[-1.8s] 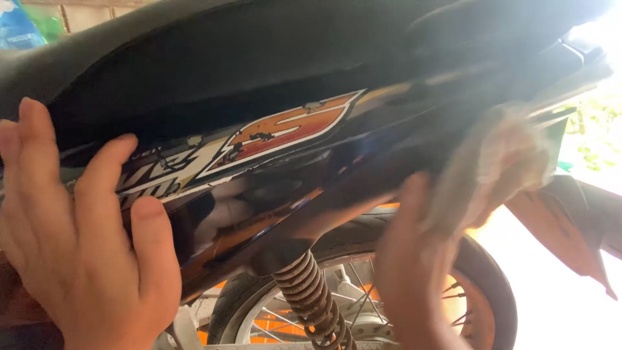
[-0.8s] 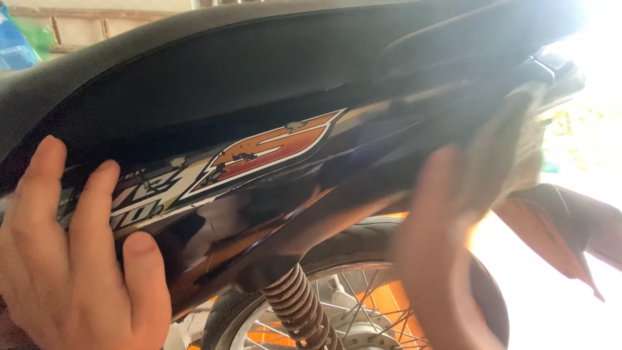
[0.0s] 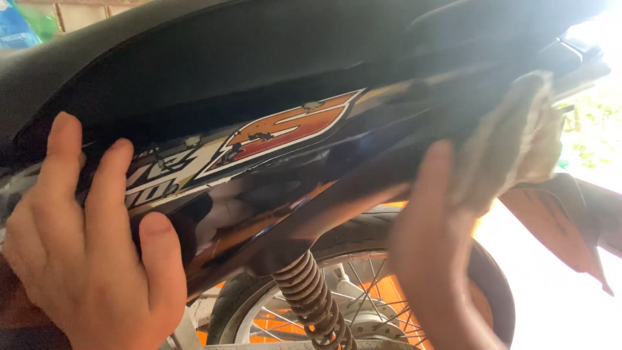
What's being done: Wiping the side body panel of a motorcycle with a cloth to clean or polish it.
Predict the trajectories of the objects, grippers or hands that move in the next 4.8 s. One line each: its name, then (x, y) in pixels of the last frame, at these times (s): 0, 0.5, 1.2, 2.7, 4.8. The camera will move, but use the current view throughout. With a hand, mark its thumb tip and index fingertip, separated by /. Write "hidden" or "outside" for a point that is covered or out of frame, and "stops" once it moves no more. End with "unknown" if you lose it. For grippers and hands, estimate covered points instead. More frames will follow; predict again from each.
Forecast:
beige cleaning cloth: (510, 141) (569, 110) (460, 126) (376, 160) (443, 135)
left hand: (150, 217)/(122, 145) (149, 217)/(122, 145) (146, 212)/(121, 143) (141, 221)/(115, 150) (143, 227)/(115, 156)
right hand: (456, 144)/(513, 113) (517, 118)/(524, 97) (399, 174)/(417, 128) (329, 185)/(329, 157) (431, 138)/(444, 131)

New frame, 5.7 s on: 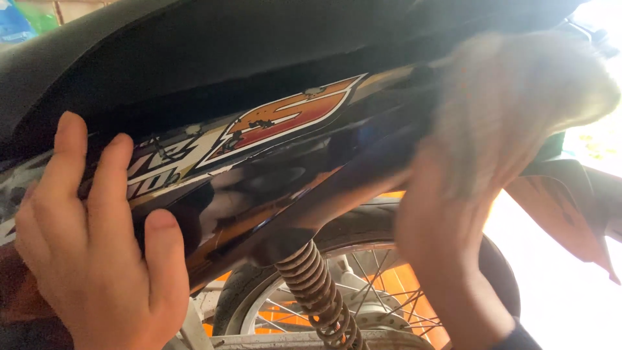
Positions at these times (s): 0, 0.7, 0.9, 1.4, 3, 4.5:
beige cleaning cloth: (520, 102) (358, 160) (507, 100) (462, 119) (502, 97) (476, 153)
right hand: (443, 116)/(449, 82) (316, 210)/(334, 147) (416, 152)/(454, 61) (389, 150)/(399, 72) (424, 133)/(443, 81) (405, 195)/(455, 117)

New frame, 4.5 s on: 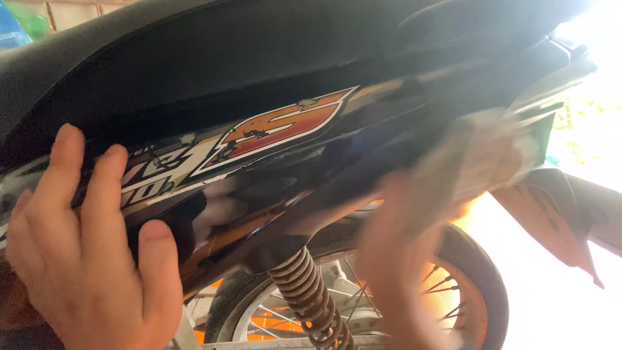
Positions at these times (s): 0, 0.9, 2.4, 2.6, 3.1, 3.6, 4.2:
beige cleaning cloth: (471, 163) (554, 124) (346, 160) (471, 120) (446, 122) (317, 159) (455, 125)
right hand: (402, 203)/(451, 128) (478, 141)/(509, 132) (283, 219)/(306, 128) (403, 149)/(403, 100) (367, 157)/(394, 75) (313, 195)/(314, 124) (377, 175)/(391, 99)

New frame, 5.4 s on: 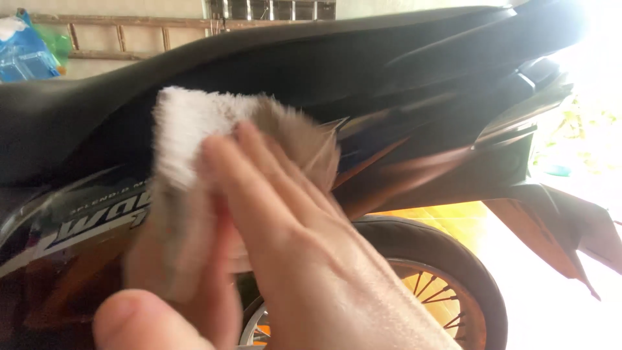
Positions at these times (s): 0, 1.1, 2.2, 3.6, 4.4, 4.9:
beige cleaning cloth: (233, 170) (97, 286) (118, 258) (131, 263) (132, 258) (157, 220)
left hand: (209, 143)/(222, 123) (169, 277)/(144, 271) (182, 275)/(166, 242) (205, 262)/(186, 242) (204, 269)/(189, 239) (202, 256)/(201, 207)
right hand: (256, 193)/(265, 102) (311, 211)/(370, 113) (303, 216)/(369, 116) (304, 215)/(368, 115) (302, 224)/(365, 113) (300, 225)/(365, 114)

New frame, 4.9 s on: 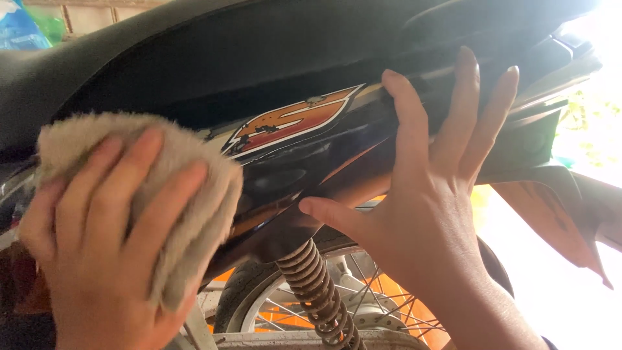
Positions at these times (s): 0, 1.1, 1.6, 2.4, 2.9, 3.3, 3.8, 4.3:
beige cleaning cloth: (141, 199) (40, 274) (65, 260) (82, 282) (97, 271) (103, 279) (117, 242) (151, 197)
left hand: (194, 240)/(193, 186) (113, 267)/(71, 245) (140, 245)/(111, 228) (164, 268)/(134, 257) (186, 255)/(154, 242) (190, 288)/(159, 259) (197, 259)/(177, 221) (206, 245)/(195, 182)
right hand: (304, 206)/(382, 77) (310, 207)/(381, 81) (308, 215)/(382, 81) stops

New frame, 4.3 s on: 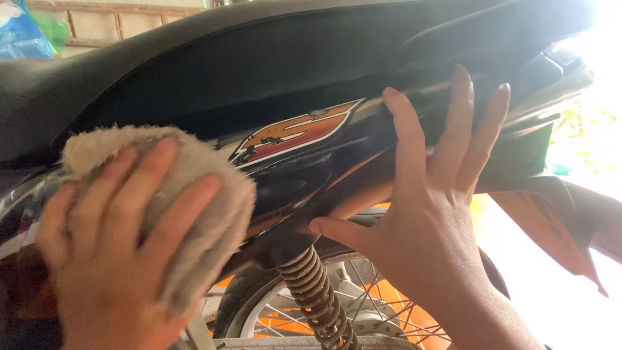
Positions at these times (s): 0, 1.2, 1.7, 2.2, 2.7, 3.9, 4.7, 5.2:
beige cleaning cloth: (160, 204) (84, 244) (99, 215) (174, 221) (101, 259) (130, 203) (133, 201) (121, 211)
left hand: (212, 251)/(203, 190) (163, 249)/(132, 224) (171, 222)/(144, 199) (214, 267)/(227, 215) (179, 273)/(162, 240) (201, 246)/(183, 194) (197, 244)/(184, 193) (193, 233)/(177, 197)

